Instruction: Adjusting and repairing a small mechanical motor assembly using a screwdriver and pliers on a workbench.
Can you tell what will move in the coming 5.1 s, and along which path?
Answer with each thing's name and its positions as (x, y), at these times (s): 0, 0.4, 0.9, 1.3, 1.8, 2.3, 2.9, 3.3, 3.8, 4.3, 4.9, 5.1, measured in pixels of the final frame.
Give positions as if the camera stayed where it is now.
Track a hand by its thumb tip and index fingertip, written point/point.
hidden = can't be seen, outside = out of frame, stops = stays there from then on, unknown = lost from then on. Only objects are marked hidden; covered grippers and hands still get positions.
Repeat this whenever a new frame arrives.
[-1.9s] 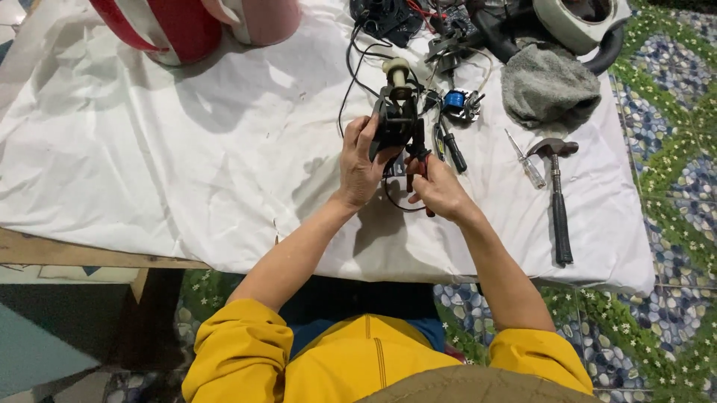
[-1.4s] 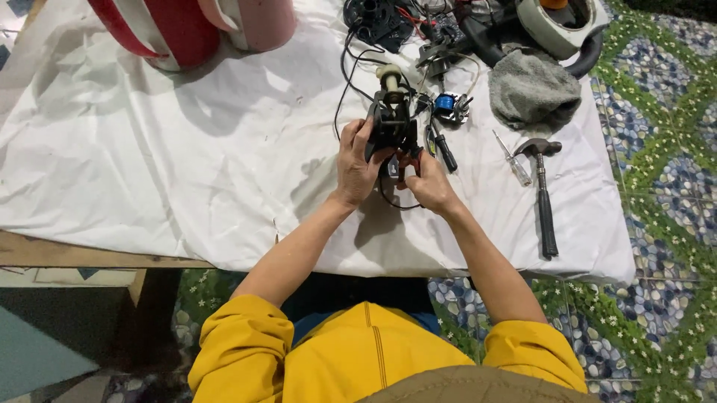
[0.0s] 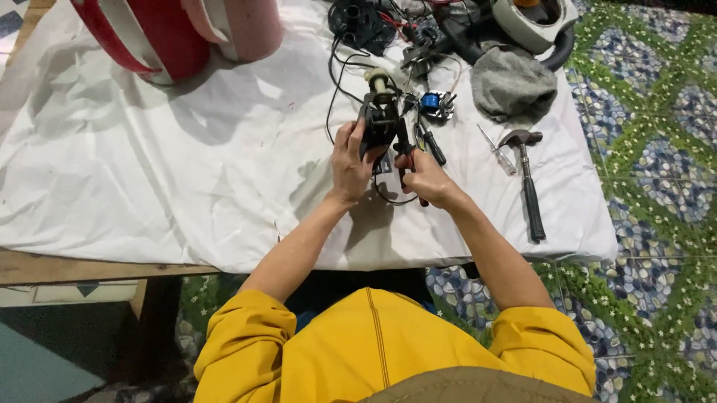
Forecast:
red and black pliers: (404, 157) (405, 156) (414, 154) (412, 153) (405, 150) (402, 154) (412, 152) (408, 149) (417, 109) (424, 112) (427, 141) (419, 149)
left hand: (378, 144)/(363, 118) (377, 144)/(365, 117) (370, 141)/(365, 116) (374, 141)/(362, 116) (383, 142)/(363, 111) (389, 140)/(361, 110) (394, 137)/(368, 107) (390, 137)/(362, 109) (387, 143)/(358, 113) stops
right hand: (409, 178)/(399, 166) (407, 181)/(393, 164) (417, 168)/(411, 172) (418, 174)/(406, 169) (410, 170)/(398, 161) (404, 177)/(393, 166) (406, 163)/(405, 171) (414, 171)/(404, 161) (421, 138)/(409, 122) (430, 137)/(416, 120) (426, 156)/(418, 153) (423, 169)/(413, 161)

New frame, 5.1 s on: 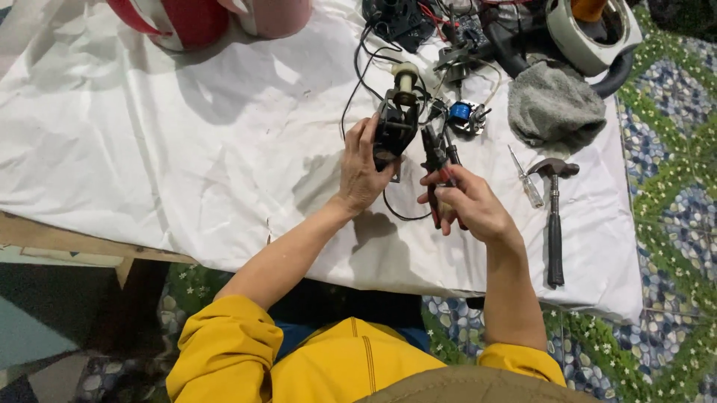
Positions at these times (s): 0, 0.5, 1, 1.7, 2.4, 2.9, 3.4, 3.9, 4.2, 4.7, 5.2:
red and black pliers: (437, 169) (426, 169) (420, 166) (412, 169) (412, 170) (425, 168) (422, 160) (418, 162) (413, 170) (426, 164) (420, 161)
left hand: (403, 156)/(375, 115) (404, 154)/(376, 114) (403, 153)/(377, 115) (405, 150)/(378, 112) (397, 149)/(381, 112) (390, 134)/(382, 115) stops
right hand: (438, 193)/(428, 181) (435, 192)/(424, 180) (402, 182)/(405, 174) (395, 186)/(404, 178) (396, 199)/(405, 183) (425, 199)/(422, 177) (410, 180)/(410, 171) (405, 183)/(411, 174) (398, 198)/(410, 183) (427, 191)/(423, 177) (417, 189)/(418, 178)

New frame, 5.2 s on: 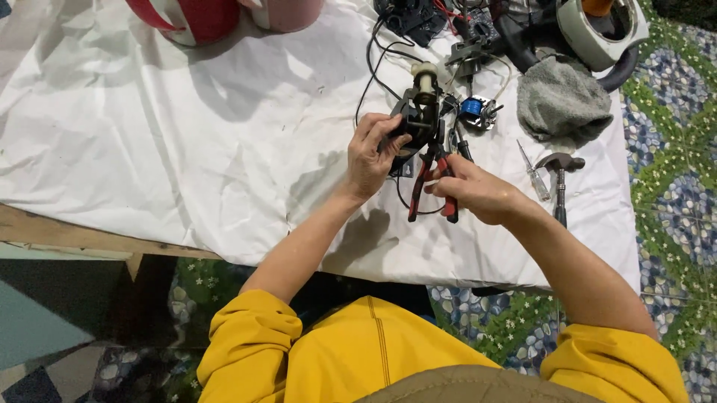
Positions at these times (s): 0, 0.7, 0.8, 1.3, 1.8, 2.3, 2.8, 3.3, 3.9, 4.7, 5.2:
right hand: (433, 188)/(433, 176) (432, 178)/(435, 169) (428, 186)/(433, 173) (420, 199)/(420, 179) (446, 190)/(439, 171) (431, 184)/(431, 172) (423, 192)/(424, 177) (439, 178)/(435, 170) (434, 189)/(433, 175) (423, 200)/(425, 182) (436, 189)/(436, 172)

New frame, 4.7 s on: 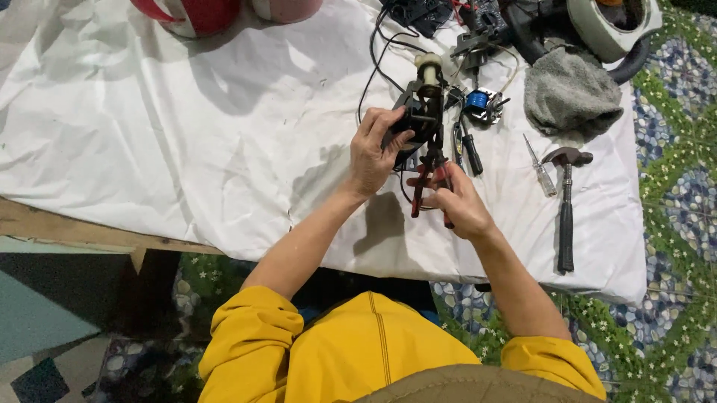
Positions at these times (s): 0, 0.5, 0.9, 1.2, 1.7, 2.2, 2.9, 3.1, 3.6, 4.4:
red and black pliers: (434, 163) (442, 156) (443, 154) (433, 163) (444, 154) (445, 150) (446, 149) (436, 158) (444, 153) (451, 149)
right hand: (427, 195)/(428, 177) (440, 185)/(440, 168) (435, 180)/(435, 167) (424, 187)/(431, 172) (444, 186)/(444, 168) (443, 181)/(439, 167) (443, 173)/(441, 161) (431, 189)/(433, 170) (447, 184)/(444, 163) (456, 179)/(449, 162)

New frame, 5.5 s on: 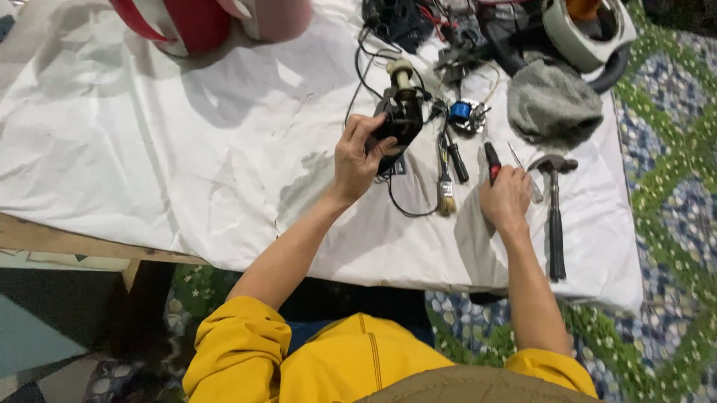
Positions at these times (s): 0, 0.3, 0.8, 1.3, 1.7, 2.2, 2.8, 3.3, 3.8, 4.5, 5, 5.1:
left hand: (394, 136)/(384, 116) (397, 135)/(390, 116) (402, 129)/(395, 118) (404, 129)/(399, 119) (384, 107)/(375, 83) (384, 110)/(389, 91) (396, 135)/(379, 116) (394, 123)/(387, 118) (394, 123)/(387, 121) (394, 124)/(387, 118) stops
right hand: (488, 182)/(501, 179) (456, 132)/(456, 127) (424, 120)/(422, 115) (420, 114)/(416, 130) (423, 115)/(417, 126) (421, 115)/(415, 131) (419, 122)/(418, 127) (421, 117)/(417, 134) (421, 124)/(419, 128) (426, 125)/(422, 127) (422, 119)/(416, 136) (424, 124)/(420, 126)

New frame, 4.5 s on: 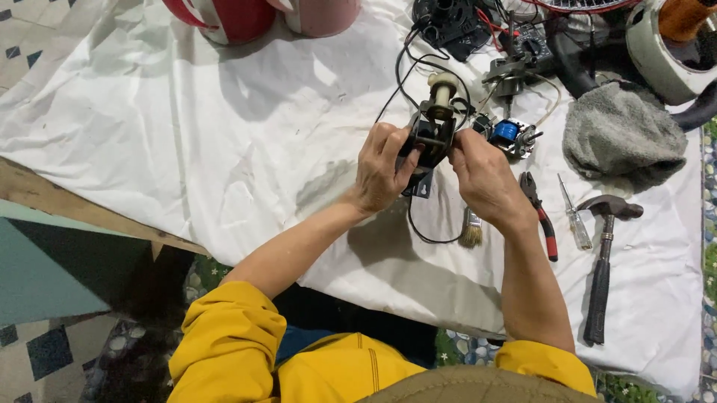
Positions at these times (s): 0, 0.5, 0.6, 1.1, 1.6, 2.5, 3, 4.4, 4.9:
left hand: (419, 146)/(412, 137) (417, 145)/(413, 132) (417, 144)/(412, 132) (417, 145)/(412, 134) (414, 147)/(410, 138) (404, 144)/(408, 139) stops
right hand: (456, 149)/(453, 151) (453, 142)/(444, 160) (456, 148)/(451, 149) (453, 149)/(443, 160) (453, 150)/(442, 156) (442, 159)/(437, 167) (440, 157)/(440, 173) (437, 162)/(439, 169) (435, 165)/(441, 169)

